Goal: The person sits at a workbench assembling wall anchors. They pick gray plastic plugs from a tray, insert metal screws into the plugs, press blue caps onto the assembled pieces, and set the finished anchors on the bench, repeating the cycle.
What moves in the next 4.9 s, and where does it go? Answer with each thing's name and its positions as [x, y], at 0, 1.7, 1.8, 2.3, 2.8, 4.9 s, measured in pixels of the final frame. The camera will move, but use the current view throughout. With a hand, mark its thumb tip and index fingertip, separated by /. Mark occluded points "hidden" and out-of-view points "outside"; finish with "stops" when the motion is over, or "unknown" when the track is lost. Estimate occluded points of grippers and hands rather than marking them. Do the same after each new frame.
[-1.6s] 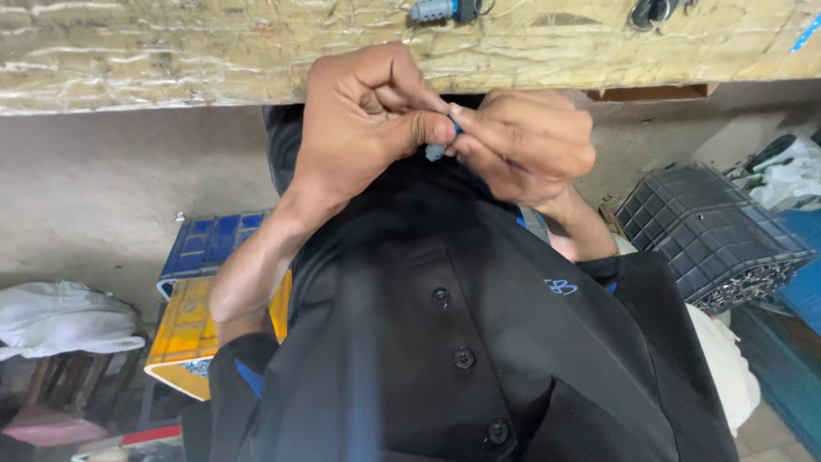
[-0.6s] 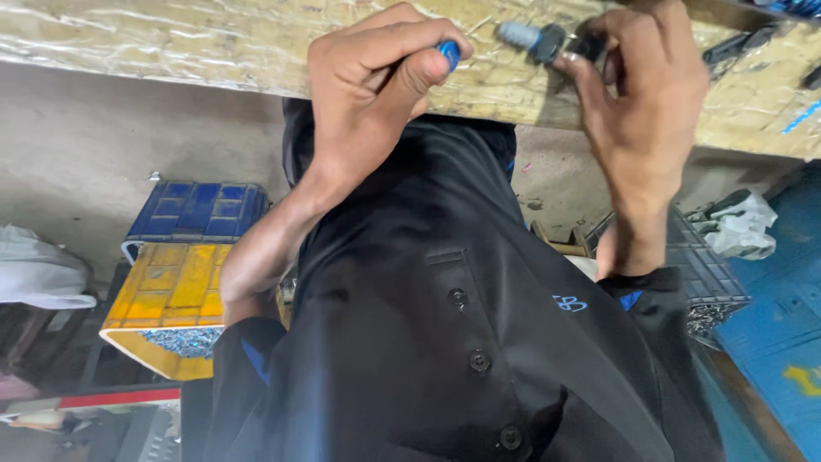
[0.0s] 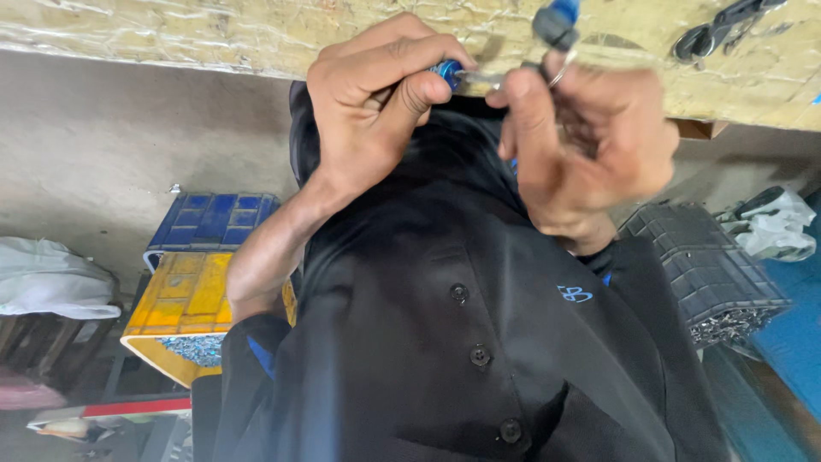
left hand: [458, 87]/[460, 59] outside/[427, 42] outside/[434, 34] outside outside outside

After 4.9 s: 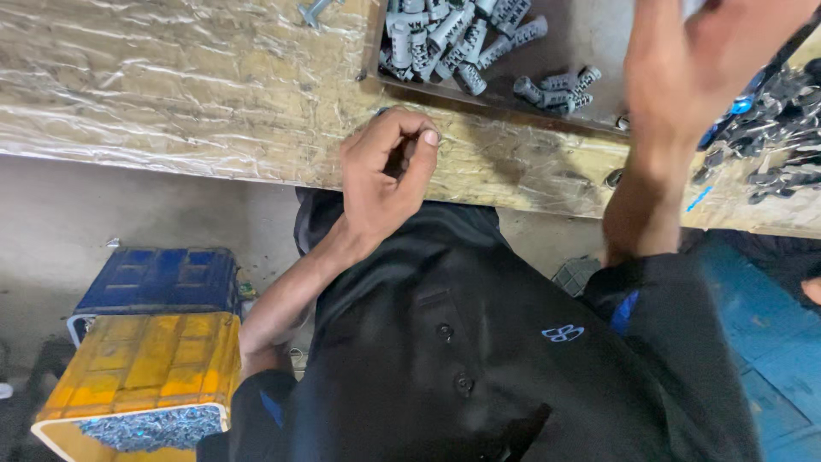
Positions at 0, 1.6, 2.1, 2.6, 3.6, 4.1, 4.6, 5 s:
left hand: [430, 131]/[427, 135] [450, 141]/[447, 142] [451, 137]/[448, 132] [447, 130]/[448, 135] [480, 166]/[484, 168] [455, 134]/[454, 139] [463, 137]/[467, 150] [505, 179]/[502, 190]

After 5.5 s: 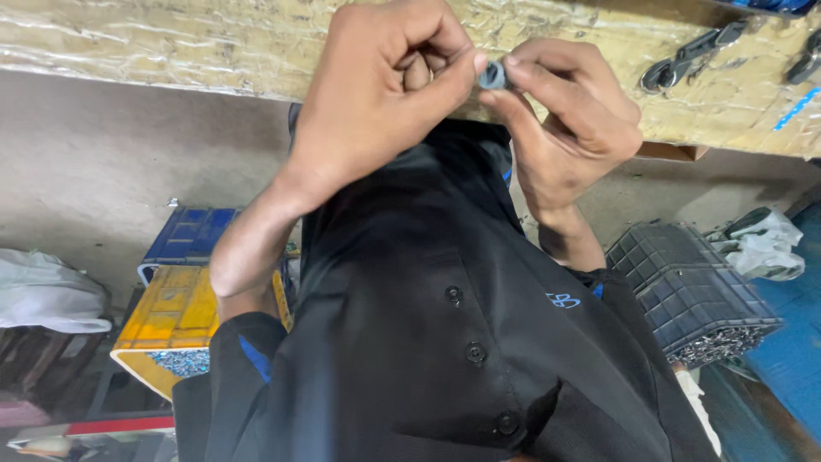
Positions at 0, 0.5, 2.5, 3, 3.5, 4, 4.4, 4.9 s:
gray plug with blue cap: [491, 76] [490, 68] [462, 43] [456, 182] [487, 120] [490, 75] [515, 39] [492, 55]
pair of black-headed keys: [716, 40] [716, 40] hidden hidden hidden hidden [761, 39] [586, 42]
left hand: [481, 58]/[458, 72] [479, 54]/[459, 63] [456, 40]/[451, 30] [455, 169]/[447, 152] [509, 124]/[514, 127] [470, 90]/[495, 73] [515, 60]/[523, 41] [498, 64]/[503, 49]
right hand: [483, 91]/[516, 64] [483, 83]/[513, 63] outside [461, 187]/[479, 155] [478, 145]/[502, 129] [739, 82]/[817, 67] [803, 58]/[781, 69] [597, 54]/[621, 49]

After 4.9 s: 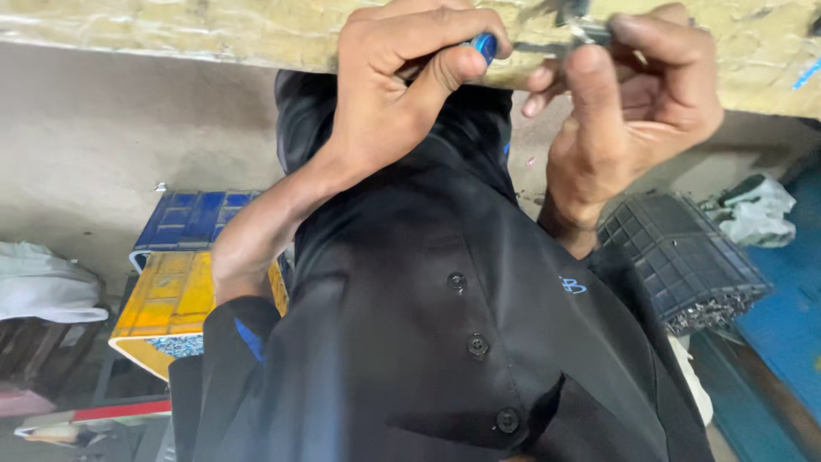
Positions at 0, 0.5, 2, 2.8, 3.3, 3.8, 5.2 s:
gray plug with blue cap: [482, 49] [484, 91] outside outside stops
pair of black-headed keys: [580, 31] [529, 56] outside outside stops
left hand: [489, 59]/[493, 39] [465, 86]/[489, 68] [488, 23]/outside outside outside outside outside
right hand: [591, 44]/[616, 39] [515, 82]/[543, 78] outside unknown

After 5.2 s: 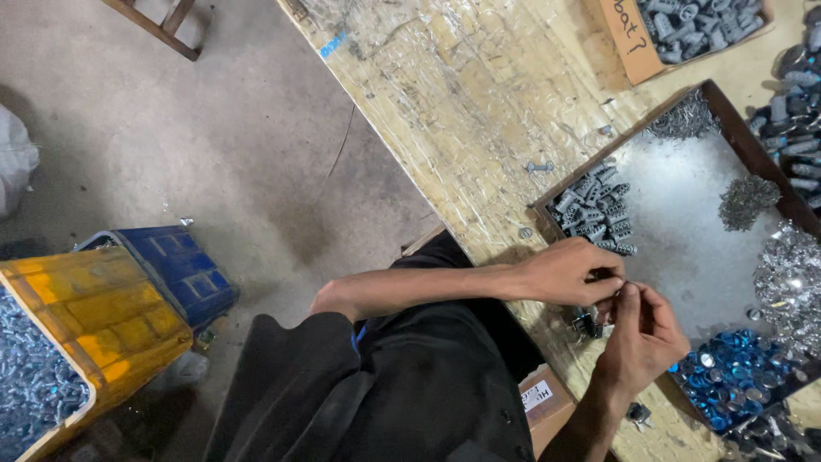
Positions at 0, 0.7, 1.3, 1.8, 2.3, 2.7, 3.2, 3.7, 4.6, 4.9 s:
gray plug with blue cap: [578, 314] [578, 314] [578, 314] [578, 314] [578, 314] [578, 314] [616, 366] [617, 354] [612, 347] [612, 347]
left hand: [621, 286]/[616, 284] [592, 280]/[594, 276] [593, 280]/[593, 276] [596, 280]/[597, 273] [602, 291]/[598, 283] [564, 292]/[559, 295] [526, 268]/[520, 270] [468, 212]/[461, 231] [482, 234]/[477, 248] [490, 235]/[483, 248]
right hand: [633, 288]/[629, 283] [739, 148]/[745, 148] [734, 146]/[736, 133] [720, 138]/[727, 121] [733, 197]/[738, 173] [639, 350]/[648, 341] [601, 368]/[624, 360] [607, 374]/[626, 371] [527, 317]/[547, 303] [529, 310]/[545, 289]

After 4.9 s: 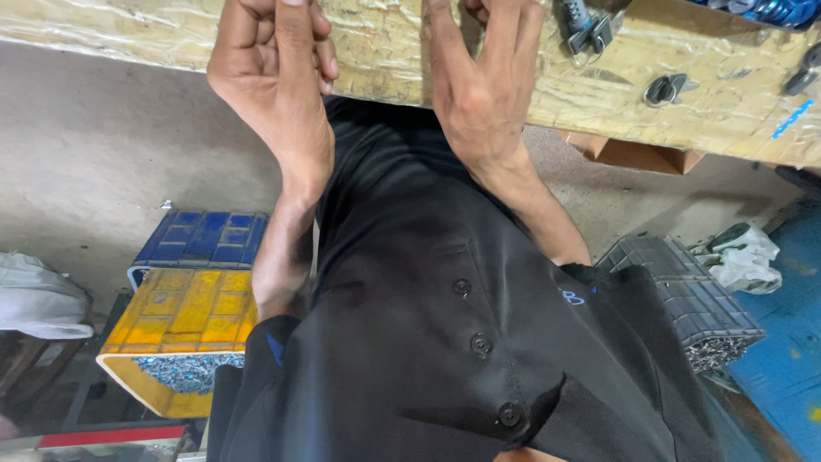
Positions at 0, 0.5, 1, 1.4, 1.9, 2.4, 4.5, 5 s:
small silver metal disc: hidden hidden outside outside outside outside hidden [522, 67]
left hand: outside/[309, 24] outside/[335, 17] outside/[356, 17] outside/[360, 13] outside/[365, 17] outside/[369, 12] [464, 18]/[460, 25] [511, 56]/[503, 69]
right hand: [449, 43]/outside [448, 25]/outside [453, 16]/outside [456, 18]/outside [462, 8]/outside [457, 13]/outside unknown

